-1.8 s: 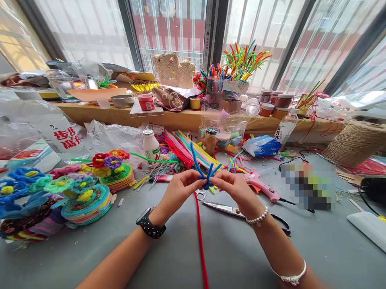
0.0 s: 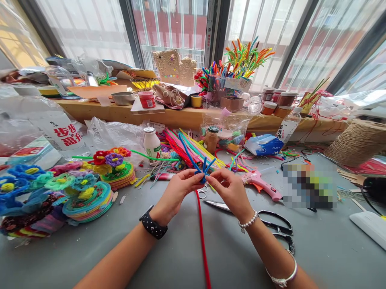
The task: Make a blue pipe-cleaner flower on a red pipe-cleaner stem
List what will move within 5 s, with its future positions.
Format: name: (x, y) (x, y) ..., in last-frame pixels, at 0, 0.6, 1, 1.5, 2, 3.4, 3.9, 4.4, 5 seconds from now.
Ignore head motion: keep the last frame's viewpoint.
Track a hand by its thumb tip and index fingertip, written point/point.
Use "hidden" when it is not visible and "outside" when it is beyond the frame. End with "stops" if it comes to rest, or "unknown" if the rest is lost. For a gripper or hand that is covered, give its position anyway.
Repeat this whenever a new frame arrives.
blue pipe-cleaner flower: (203, 175) (206, 177) (205, 178) (205, 176) (206, 180) (208, 180) (208, 185) stops
left hand: (204, 175)/(203, 175) (205, 179)/(204, 179) (207, 179)/(202, 181) (205, 180)/(206, 178) (203, 180)/(207, 179) (211, 182)/(211, 182) (214, 191)/(212, 195) (212, 184)/(210, 191) (212, 182)/(210, 189)
right hand: (210, 177)/(210, 181) (216, 179)/(208, 175) (217, 183)/(207, 180) (212, 181)/(209, 183) (210, 182)/(212, 187) (211, 177)/(212, 180) (208, 180)/(209, 186) (211, 177)/(210, 181) (217, 174)/(214, 175)

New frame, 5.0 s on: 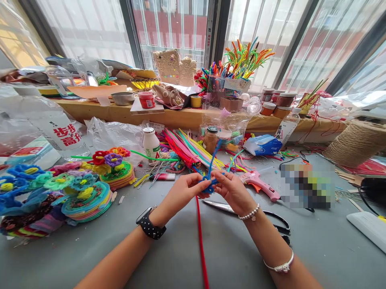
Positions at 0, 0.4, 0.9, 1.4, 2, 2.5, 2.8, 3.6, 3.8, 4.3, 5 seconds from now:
left hand: (211, 182)/(208, 188) (210, 179)/(210, 182) (205, 177)/(209, 179) (206, 181)/(204, 178) (203, 176)/(201, 178) (203, 178)/(202, 174) (209, 182)/(206, 179) (207, 180)/(203, 182) (207, 180)/(203, 181) (206, 179)/(205, 180) (205, 179)/(205, 178)
right hand: (215, 174)/(212, 175) (213, 176)/(214, 180) (211, 177)/(211, 179) (212, 177)/(216, 177) (211, 183)/(207, 185) (212, 180)/(208, 182) (211, 175)/(212, 184) (212, 179)/(212, 184) (211, 177)/(209, 181) (217, 178)/(209, 175) (215, 179)/(209, 179)

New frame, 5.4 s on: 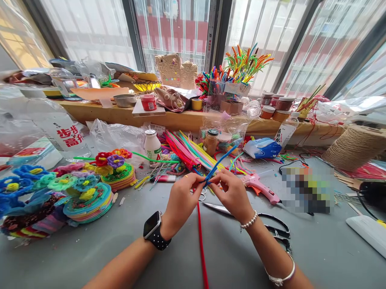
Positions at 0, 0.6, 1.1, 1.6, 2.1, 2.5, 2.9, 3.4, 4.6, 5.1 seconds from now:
blue pipe-cleaner flower: (205, 182) (204, 176) (204, 179) (204, 178) (206, 175) (206, 180) (206, 181) (204, 179) (207, 193) (208, 183)
left hand: (204, 184)/(206, 182) (202, 181)/(203, 179) (205, 180)/(202, 180) (201, 182)/(204, 182) (201, 180)/(202, 178) (207, 180)/(204, 176) (206, 179)/(196, 175) (209, 185)/(204, 183) (211, 201)/(206, 205) (208, 185)/(210, 188)
right hand: (211, 185)/(210, 186) (210, 180)/(209, 186) (213, 183)/(205, 182) (209, 182)/(207, 183) (210, 180)/(209, 182) (211, 179)/(209, 183) (212, 180)/(212, 184) (211, 179)/(215, 187) (204, 187)/(212, 195) (217, 180)/(214, 182)

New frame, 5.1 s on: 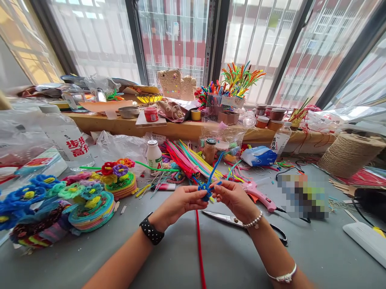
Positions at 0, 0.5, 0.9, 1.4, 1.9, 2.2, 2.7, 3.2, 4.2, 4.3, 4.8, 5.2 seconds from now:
right hand: (215, 188)/(212, 190) (211, 187)/(215, 188) (212, 191)/(210, 191) (212, 193)/(204, 194) (211, 188)/(210, 189) (208, 189)/(212, 197) (211, 189)/(211, 192) (213, 192)/(206, 192) (209, 189)/(211, 193) (209, 189)/(209, 192) (208, 190)/(208, 193) (205, 197)/(206, 197)

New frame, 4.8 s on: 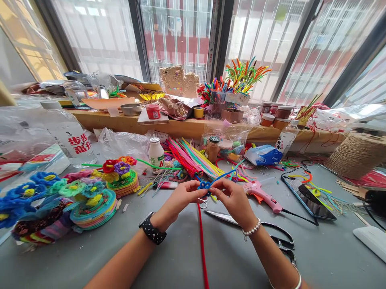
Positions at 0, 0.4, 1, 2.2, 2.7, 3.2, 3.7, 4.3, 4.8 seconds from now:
blue pipe-cleaner flower: (205, 187) (204, 191) (206, 191) (206, 196) (205, 195) (208, 190) (208, 189) (205, 186) (206, 190)
left hand: (209, 191)/(208, 190) (207, 189)/(206, 194) (208, 188)/(206, 191) (208, 189)/(208, 191) (207, 188)/(206, 190) (208, 188)/(207, 184) (209, 189)/(209, 190) (206, 186)/(203, 182) (209, 192)/(201, 182)
right hand: (211, 188)/(211, 191) (208, 195)/(209, 195) (206, 193)/(211, 194) (207, 193)/(212, 189) (205, 194)/(210, 191) (209, 188)/(213, 186) (216, 181)/(214, 187) (211, 185)/(212, 191) (211, 185)/(212, 194)

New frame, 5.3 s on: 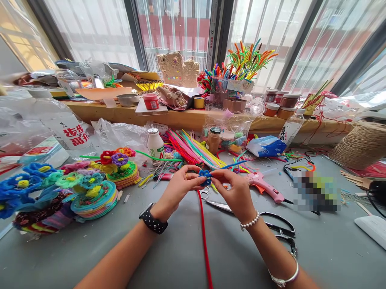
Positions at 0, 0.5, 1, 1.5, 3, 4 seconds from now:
left hand: (206, 177)/(201, 170) (206, 176)/(201, 169) (206, 177)/(201, 171) (208, 180)/(198, 173) (206, 187)/(208, 186) (205, 180)/(197, 176)
right hand: (215, 179)/(210, 176) (217, 180)/(210, 179) (215, 177)/(214, 180) (214, 176)/(213, 185) (212, 182)/(217, 189) (212, 183)/(210, 185)

